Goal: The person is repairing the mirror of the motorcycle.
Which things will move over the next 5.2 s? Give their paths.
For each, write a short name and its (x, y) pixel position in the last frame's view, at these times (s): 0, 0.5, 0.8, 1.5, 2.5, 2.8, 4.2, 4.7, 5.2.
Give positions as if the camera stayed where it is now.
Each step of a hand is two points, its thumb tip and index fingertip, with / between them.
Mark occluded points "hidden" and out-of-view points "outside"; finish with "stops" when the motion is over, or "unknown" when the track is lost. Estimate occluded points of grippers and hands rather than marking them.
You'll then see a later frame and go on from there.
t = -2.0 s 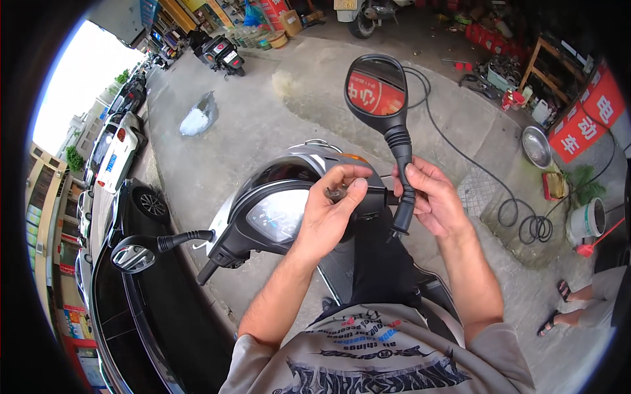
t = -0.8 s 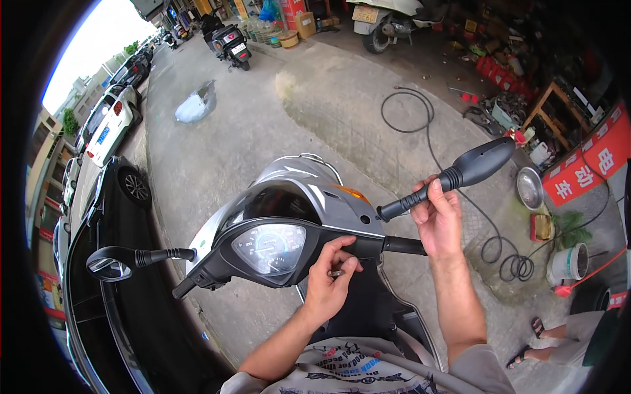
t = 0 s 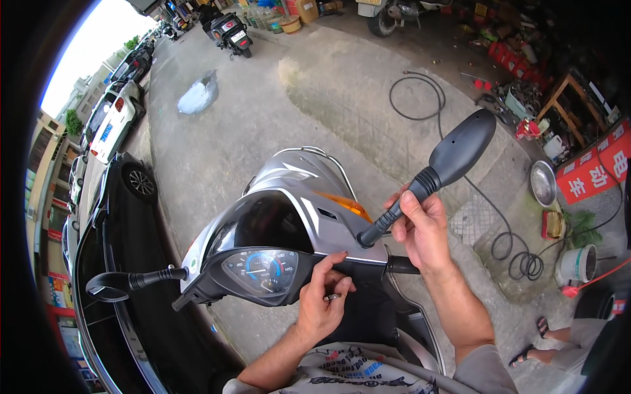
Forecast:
black rear-view mirror with stalk: (449, 162) (466, 180) (474, 189) (377, 122) (462, 291) (483, 256) (408, 132) (420, 281) (377, 127)
small metal wrench: (332, 296) (335, 294) (336, 289) (340, 288) (351, 283) (348, 283) (344, 275) (346, 281) (347, 282)
left hand: (346, 280)/(340, 255) (347, 278)/(341, 253) (349, 275)/(343, 249) (352, 276)/(346, 248) (356, 276)/(351, 249) (356, 275)/(350, 248) (353, 269)/(347, 243) (354, 273)/(349, 250) unknown
right hand: (408, 192)/(401, 193) (410, 205)/(408, 202) (415, 209)/(414, 203) (365, 207)/(366, 186) (393, 252)/(389, 251) (411, 235)/(409, 217) (390, 169)/(383, 166) (361, 258)/(374, 256) (388, 177)/(381, 172)

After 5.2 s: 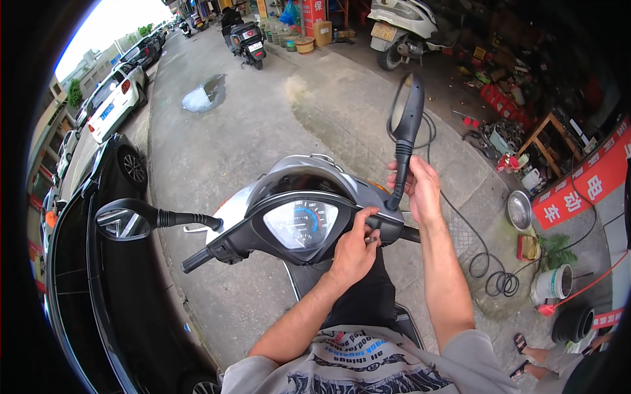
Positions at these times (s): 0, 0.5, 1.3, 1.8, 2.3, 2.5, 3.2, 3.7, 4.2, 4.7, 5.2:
black rear-view mirror with stalk: (406, 125) (475, 197) (428, 136) (473, 198) (425, 229) (463, 228) (365, 126) (403, 212) (466, 218) (459, 169) (469, 186)
right hand: (411, 158)/(404, 157) (444, 201)/(436, 193) (420, 160)/(413, 162) (442, 201)/(432, 194) (391, 214)/(397, 207) (420, 210)/(424, 195) (380, 185)/(372, 175) (390, 217)/(392, 190) (425, 205)/(427, 195) (436, 181)/(424, 177) (433, 185)/(426, 184)

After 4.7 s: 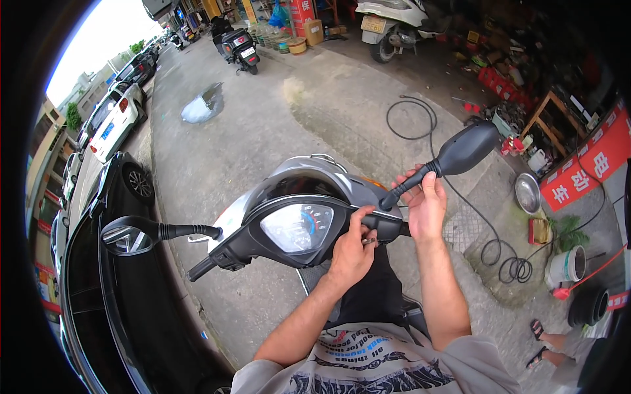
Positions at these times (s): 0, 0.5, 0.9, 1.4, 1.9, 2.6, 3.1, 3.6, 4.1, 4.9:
black rear-view mirror with stalk: (455, 158) (466, 175) (348, 122) (436, 236) (467, 178) (467, 178) (467, 178) (461, 178) (460, 176) (460, 165)
small metal wrench: (368, 241) (366, 240) (364, 239) (365, 243) (368, 241) (357, 260) (429, 246) (426, 204) (419, 253) (393, 164)
left hand: (373, 239)/(370, 210) (372, 236)/(368, 207) (371, 233)/(368, 208) (371, 238)/(369, 211) (371, 236)/(369, 208) (368, 234)/(373, 225) (377, 203)/(385, 180) (391, 198)/(381, 192) (419, 254)/(424, 241) (397, 168)/(392, 174)
right hand: (432, 172)/(419, 169) (429, 176)/(422, 176) (355, 175)/(359, 169) (388, 220)/(398, 213) (434, 185)/(427, 171) (394, 258)/(387, 247) (424, 252)/(422, 247) (425, 210)/(423, 211) (419, 265)/(412, 268) (480, 182)/(450, 168)

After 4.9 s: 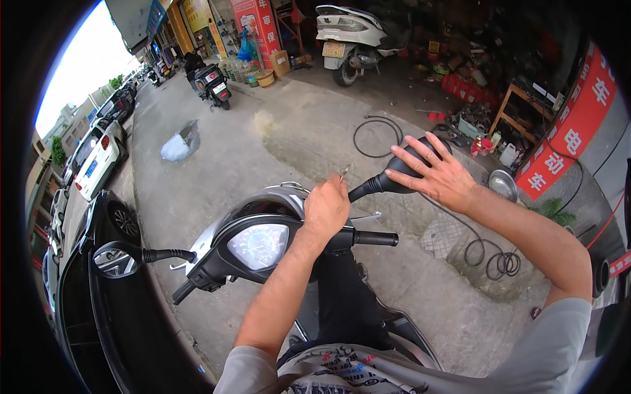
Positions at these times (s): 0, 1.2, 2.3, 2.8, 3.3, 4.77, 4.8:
black rear-view mirror with stalk: (404, 170) (415, 188) (414, 194) (413, 196) (427, 193) (403, 181) (403, 181)
small metal wrench: (340, 180) (362, 190) (359, 185) (360, 186) (360, 188) (350, 193) (349, 193)
left hand: (344, 183)/(342, 189) (368, 188)/(364, 202) (366, 184)/(361, 198) (366, 186)/(361, 201) (365, 187)/(361, 201) (353, 212)/(347, 200) (355, 208)/(349, 196)
right hand: (425, 182)/(389, 174) (436, 191)/(394, 187) (442, 206)/(394, 171) (420, 217)/(411, 182) (411, 189)/(420, 193) (416, 165)/(429, 162) (416, 165)/(429, 162)

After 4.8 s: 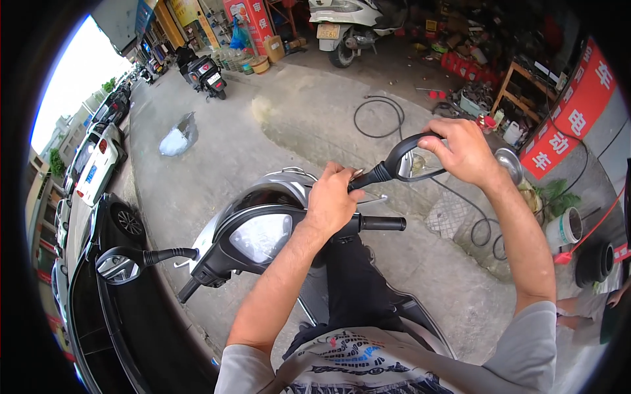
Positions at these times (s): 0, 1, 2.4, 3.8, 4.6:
black rear-view mirror with stalk: (407, 162) (420, 150) (357, 103) (363, 107) (362, 107)
small metal wrench: (351, 176) (185, 281) (197, 302) hidden hidden
scooter handlebar with speedometer: (266, 233) (266, 233) (255, 223) (250, 237) (250, 237)
left hand: (358, 191)/(351, 179) (185, 277)/(185, 280) (200, 300)/(200, 303) (327, 152)/(317, 133) (330, 143)/(323, 134)
right hand: (421, 144)/(435, 141) (372, 203)/(376, 206) (406, 91)/(387, 90) (407, 64)/(393, 64) (412, 68)/(395, 71)

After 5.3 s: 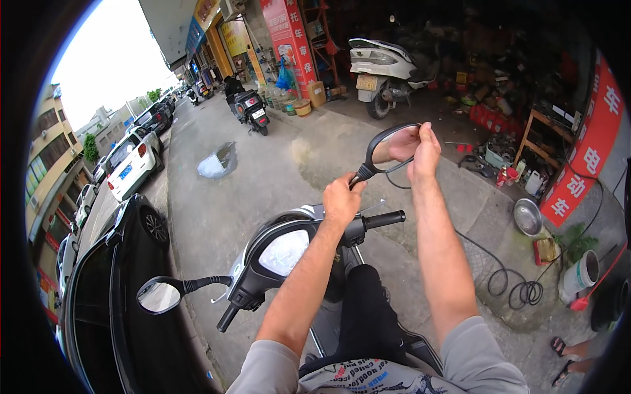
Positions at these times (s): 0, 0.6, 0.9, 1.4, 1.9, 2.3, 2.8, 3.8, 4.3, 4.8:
black rear-view mirror with stalk: (387, 153) (393, 153) (391, 153) (389, 152) (391, 156) (395, 163) stops
small metal wrench: hidden hidden hidden hidden hidden (228, 300) (215, 290) (210, 290) stops
left hand: (363, 184)/(356, 176) (380, 158)/(370, 145) (376, 154)/(369, 144) (375, 151)/(368, 144) (365, 166)/(355, 154) (230, 290)/(234, 286) (215, 285)/(217, 292) (210, 283)/(213, 293) stops
right hand: (429, 123)/(416, 127) (430, 125)/(416, 126) (430, 125)/(416, 126) (430, 124)/(417, 126) (439, 134)/(428, 131) (386, 194)/(382, 194) (378, 203)/(384, 206) (377, 212)/(379, 211) (380, 205)/(380, 204) (391, 199)/(388, 199)

